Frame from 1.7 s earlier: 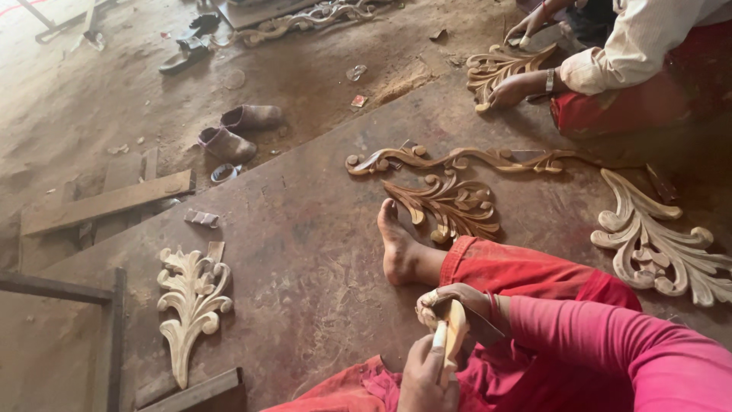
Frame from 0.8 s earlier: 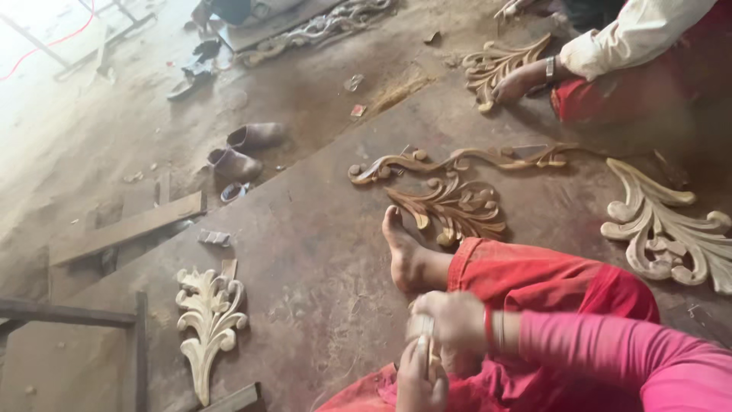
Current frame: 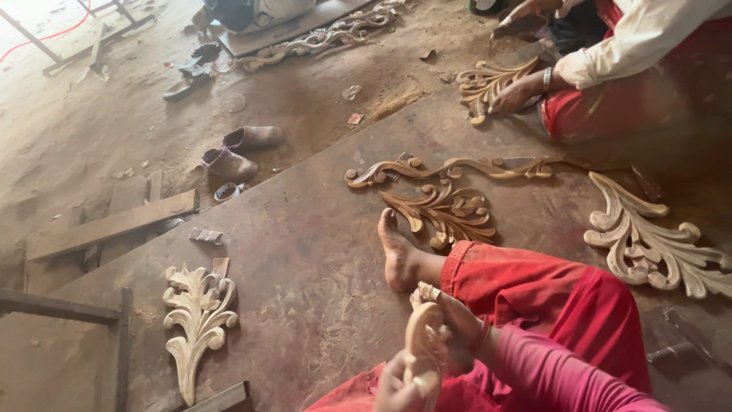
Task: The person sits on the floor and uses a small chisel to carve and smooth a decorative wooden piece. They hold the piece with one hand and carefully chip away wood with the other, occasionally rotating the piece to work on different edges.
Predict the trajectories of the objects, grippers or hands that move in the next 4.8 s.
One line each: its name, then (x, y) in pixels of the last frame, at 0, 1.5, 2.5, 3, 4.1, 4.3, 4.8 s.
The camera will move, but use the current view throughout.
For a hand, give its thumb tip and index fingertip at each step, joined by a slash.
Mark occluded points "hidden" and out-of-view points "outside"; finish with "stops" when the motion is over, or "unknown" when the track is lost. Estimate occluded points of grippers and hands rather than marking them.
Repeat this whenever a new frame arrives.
long carved wooden scroll strip: (422, 355) (395, 389) outside (404, 398) (402, 399) (413, 397) (415, 408)
left hand: (423, 374)/(427, 348) (395, 349)/(395, 333) (401, 358)/(411, 363) (392, 343)/(409, 352) (411, 359)/(414, 354) (422, 364)/(418, 353) (422, 360)/(424, 354)
right hand: (422, 301)/(416, 312) (376, 290)/(379, 306) (394, 318)/(399, 326) (381, 326)/(390, 315) (386, 333)/(395, 321) (385, 337)/(392, 326) (387, 338)/(393, 330)

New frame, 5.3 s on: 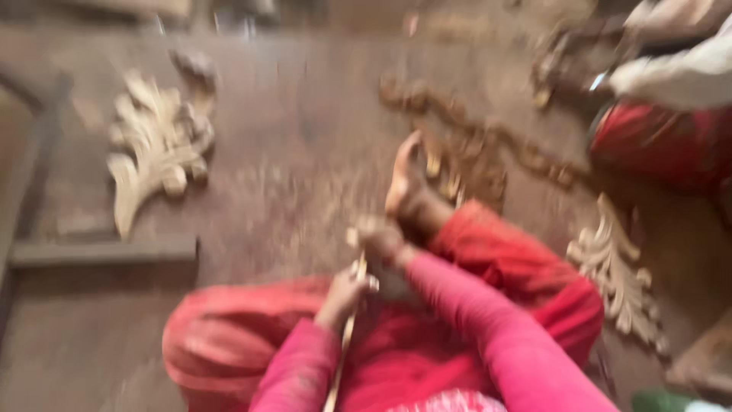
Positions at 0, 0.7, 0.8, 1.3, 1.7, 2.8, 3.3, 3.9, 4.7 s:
long carved wooden scroll strip: (348, 332) (348, 340) (346, 338) (351, 346) (355, 353) (364, 322) (381, 329) stops
left hand: (372, 279)/(372, 274) (370, 279)/(370, 283) (371, 279)/(371, 283) (373, 279)/(374, 276) (376, 281)/(376, 276) (383, 274)/(371, 252) (391, 276)/(372, 257) (397, 278)/(367, 258) (397, 274)/(368, 256)
right hand: (350, 231)/(365, 226) (366, 210)/(374, 219) (373, 206)/(374, 215) (366, 241)/(366, 228) (368, 256)/(363, 252) (381, 251)/(373, 244) stops

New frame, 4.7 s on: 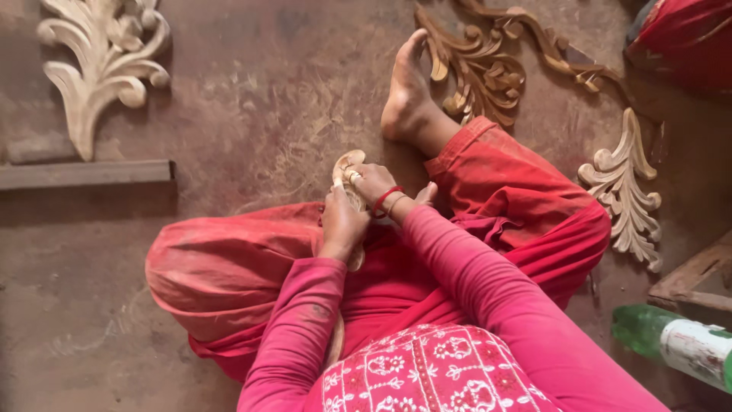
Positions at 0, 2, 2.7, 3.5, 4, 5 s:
long carved wooden scroll strip: (356, 259) (322, 242) (314, 207) (322, 247) (326, 251) (317, 230)
left hand: (371, 204)/(340, 183) (346, 203)/(346, 181) (333, 204)/(336, 192) (345, 194)/(345, 178) (351, 198)/(348, 181) (328, 227)/(325, 209)
right hand: (350, 175)/(347, 175) (353, 176)/(351, 165) (342, 174)/(342, 167) (357, 159)/(360, 156) (338, 163)/(343, 164) (337, 203)/(320, 175)

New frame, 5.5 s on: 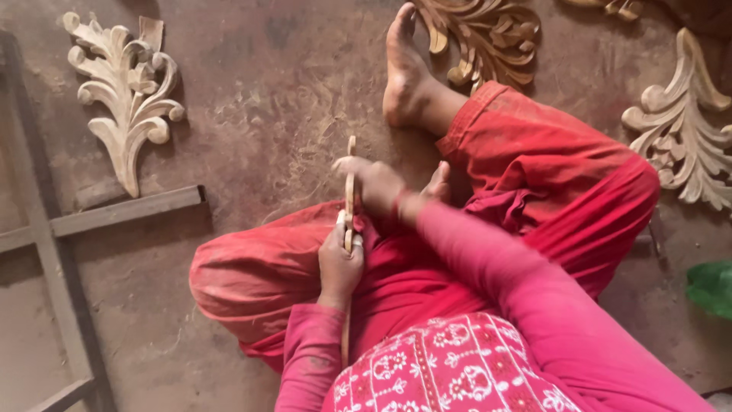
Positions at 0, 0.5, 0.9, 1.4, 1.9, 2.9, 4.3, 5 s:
long carved wooden scroll strip: (349, 243) (351, 248) (351, 241) (343, 247) (341, 264) (358, 260) (360, 248) (345, 262)
small folded dark sandpaper: hidden hidden hidden (357, 196) (366, 135) hidden hidden hidden
left hand: (357, 238)/(349, 217) (358, 237)/(348, 216) (358, 234)/(347, 210) (352, 234)/(341, 210) (345, 197)/(338, 177) (348, 205)/(342, 176) (355, 190)/(348, 167) (345, 196)/(343, 182)
right hand: (354, 202)/(340, 187) (352, 186)/(333, 169) (357, 196)/(341, 179) (361, 199)/(335, 180) (362, 153)/(358, 132) (343, 162)/(349, 149) (357, 174)/(347, 162) (339, 162)/(323, 160)

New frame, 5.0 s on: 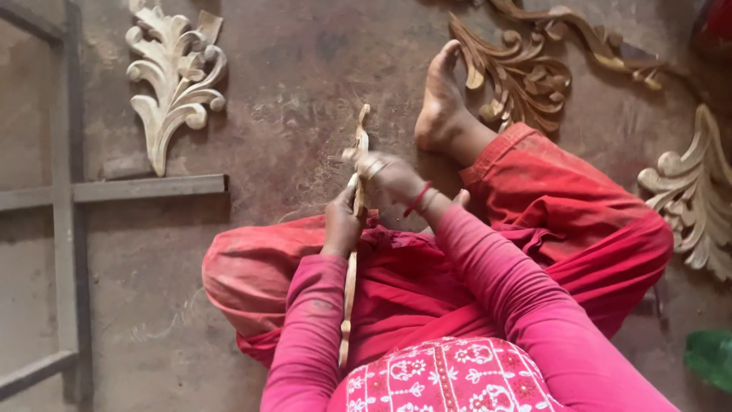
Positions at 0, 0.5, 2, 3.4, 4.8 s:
long carved wooden scroll strip: (352, 261) (342, 257) (354, 236) (373, 223) (371, 241)
small folded dark sandpaper: hidden hidden hidden (374, 134) (384, 151)
left hand: (364, 195)/(364, 181) (349, 187)/(357, 187) (360, 168)/(365, 161) (382, 171)/(375, 148) (382, 180)/(381, 168)
right hand: (367, 160)/(352, 154) (352, 176)/(340, 168) (352, 157)/(361, 139) (363, 139)/(375, 131) (371, 166)/(382, 172)

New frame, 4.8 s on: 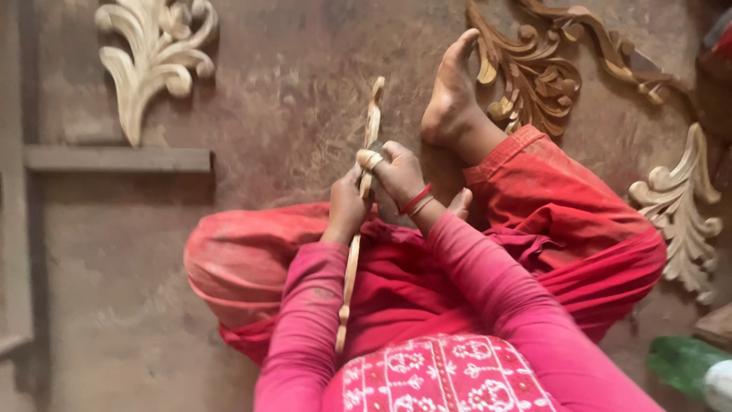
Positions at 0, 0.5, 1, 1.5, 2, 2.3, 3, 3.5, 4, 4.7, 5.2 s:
long carved wooden scroll strip: (356, 243) (357, 244) (350, 245) (357, 222) (347, 223) (341, 237) (360, 220) (365, 219) (365, 220) (371, 217) (361, 216)
small folded dark sandpaper: (379, 153) (372, 181) (377, 174) (383, 166) (362, 170) (351, 181) (373, 131) (387, 117) (387, 134) (398, 120) (407, 142)
left hand: (373, 182)/(372, 170) (374, 183)/(377, 169) (369, 203)/(365, 169) (372, 175)/(372, 152) (359, 249)/(335, 209) (345, 274)/(346, 228) (356, 269)/(362, 218) (362, 265)/(364, 220) (359, 265)/(366, 228) (360, 266)/(364, 237) (358, 265)/(359, 220)
right hand: (364, 167)/(374, 175) (364, 168)/(367, 176) (356, 164)/(361, 173) (369, 175)/(380, 155) (343, 176)/(363, 159) (341, 182)/(351, 156) (359, 138)/(372, 125) (368, 125)/(388, 120) (373, 122)/(384, 128) (378, 118)/(398, 123) (391, 140)/(411, 145)

